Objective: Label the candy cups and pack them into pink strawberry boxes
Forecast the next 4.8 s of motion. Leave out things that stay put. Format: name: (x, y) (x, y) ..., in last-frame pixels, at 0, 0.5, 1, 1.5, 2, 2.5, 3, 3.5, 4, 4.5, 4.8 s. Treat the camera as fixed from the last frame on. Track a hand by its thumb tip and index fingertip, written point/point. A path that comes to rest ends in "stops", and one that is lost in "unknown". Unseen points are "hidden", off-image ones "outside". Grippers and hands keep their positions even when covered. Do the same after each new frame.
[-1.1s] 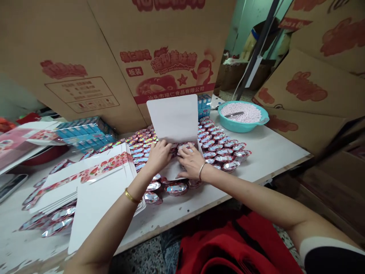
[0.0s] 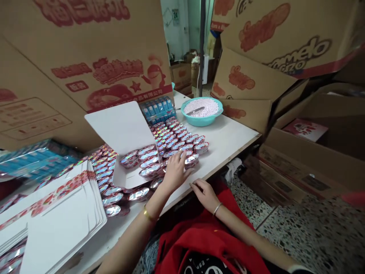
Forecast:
pink strawberry box: (135, 160) (135, 160) (135, 160) (135, 160) (135, 160) (135, 160) (135, 160) (135, 160) (134, 158) (196, 157) (201, 159)
bunch of foil-lidded candy cups: (178, 160) (183, 158) (124, 158) (128, 168) (123, 165) stops
bunch of foil-lidded candy cups: (139, 195) (139, 195) (139, 195) (139, 195) (139, 202) (126, 179) (132, 174) (134, 174) (191, 178) stops
left hand: (192, 167)/(187, 153) (197, 165)/(191, 152) (127, 167)/(124, 150) (134, 177)/(135, 165) (145, 205)/(147, 201) (126, 177)/(125, 171) (128, 180)/(128, 176) (133, 177)/(138, 174) (124, 167)/(124, 169) (179, 164)/(179, 157) (188, 165)/(187, 157)
right hand: (191, 183)/(193, 190) (203, 182)/(203, 187) (170, 179)/(170, 170) (143, 173)/(143, 173) (142, 174)/(144, 171) (145, 174)/(146, 170) (146, 174)/(147, 169) (145, 175)/(146, 170) (151, 150)/(153, 144) unknown

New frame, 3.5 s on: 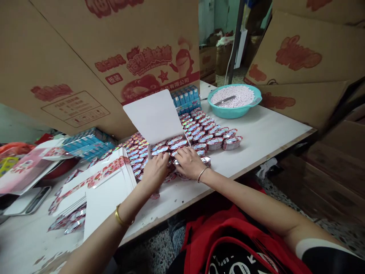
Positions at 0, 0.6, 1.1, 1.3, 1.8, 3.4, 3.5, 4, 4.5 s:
pink strawberry box: (167, 146) (163, 147) (231, 150) (234, 152) (230, 150) (245, 162) (247, 162) (242, 152) (248, 152)
bunch of foil-lidded candy cups: (163, 161) (219, 172) (219, 172) (219, 172) (219, 172) hidden hidden hidden hidden
left hand: (164, 165)/(167, 162) (155, 154)/(154, 156) (212, 156)/(210, 149) (218, 157)/(216, 149) (215, 145)/(215, 142) (218, 152)/(228, 148) (220, 152)/(228, 147) (246, 170)/(248, 152) (242, 162)/(237, 145)
right hand: (175, 164)/(176, 159) (180, 140)/(180, 134) unknown

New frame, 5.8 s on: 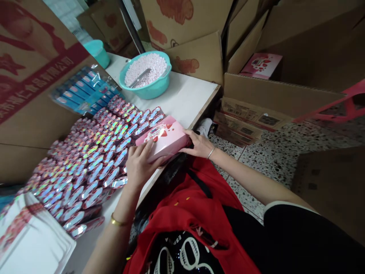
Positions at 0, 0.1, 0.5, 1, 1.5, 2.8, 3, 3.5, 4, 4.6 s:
pink strawberry box: (163, 139) (162, 139) (161, 138) (160, 140) (161, 141) (157, 129) stops
stack of flat box blanks: (31, 240) (31, 240) (31, 240) (31, 240) (31, 240) (31, 240) (31, 240) (28, 270) outside (84, 220)
foil-lidded candy cup: hidden hidden hidden hidden hidden (110, 201) (110, 202) (104, 192) (111, 185) hidden
foil-lidded candy cup: hidden hidden hidden hidden hidden (117, 183) (112, 190) (104, 190) stops
left hand: (162, 156)/(153, 140) (161, 155)/(151, 140) (162, 153)/(156, 146) (158, 154)/(154, 145) (164, 160)/(162, 150) (5, 251)/outside outside outside unknown
right hand: (181, 150)/(180, 129) (179, 150)/(179, 130) (179, 147)/(179, 130) (178, 148)/(176, 132) (181, 147)/(177, 138) (135, 174)/(118, 167) (116, 198)/(98, 197) (78, 221)/(82, 214) (26, 254)/(54, 228) (82, 204)/(97, 196)

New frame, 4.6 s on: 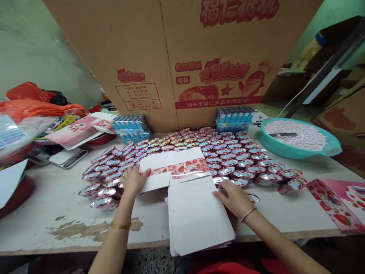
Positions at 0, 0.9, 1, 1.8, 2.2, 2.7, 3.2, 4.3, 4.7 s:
stack of flat box blanks: (191, 194) (201, 228) stops
pink strawberry box: hidden (197, 180) (203, 184) (194, 176) (201, 183) (199, 187) (195, 186) (198, 186) (177, 168)
left hand: (148, 166)/(139, 165) (183, 142)/(163, 122) (188, 148)/(147, 114) unknown

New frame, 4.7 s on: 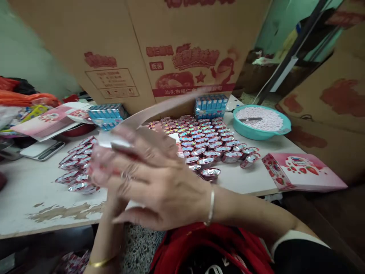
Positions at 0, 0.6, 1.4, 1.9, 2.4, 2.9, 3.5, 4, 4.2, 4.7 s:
pink strawberry box: (134, 145) (169, 154) (228, 127) (228, 128) (230, 123) (230, 126) (230, 124) (235, 117) (233, 119) (232, 123)
bunch of foil-lidded candy cups: hidden (205, 175) (216, 174) (232, 153) (245, 128) stops
bunch of foil-lidded candy cups: hidden hidden hidden hidden (208, 158) (196, 163) (221, 155) (245, 135) (242, 137) (247, 138)
left hand: (119, 169)/(117, 155) (147, 155)/(137, 138) (211, 179)/(214, 171) (227, 161)/(234, 145) (239, 137)/(234, 132) (197, 170)/(195, 157) (217, 162)/(214, 149) (239, 143)/(246, 130) (233, 142)/(237, 135) (217, 169)/(218, 166)
right hand: (132, 203)/(116, 180) (186, 139)/(185, 140) (248, 141)/(246, 139) (245, 139)/(244, 127) (244, 141)/(245, 128) (245, 142)/(245, 128) (245, 138)/(246, 126) (254, 132)/(247, 127) (255, 131)/(247, 127) (257, 144)/(264, 134)

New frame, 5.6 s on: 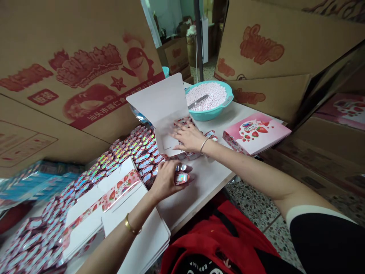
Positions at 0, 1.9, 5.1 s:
pink strawberry box: (170, 126) (170, 126) (180, 135)
right hand: (175, 146)/(171, 133) (182, 143)/(179, 140) (200, 140)/(198, 115)

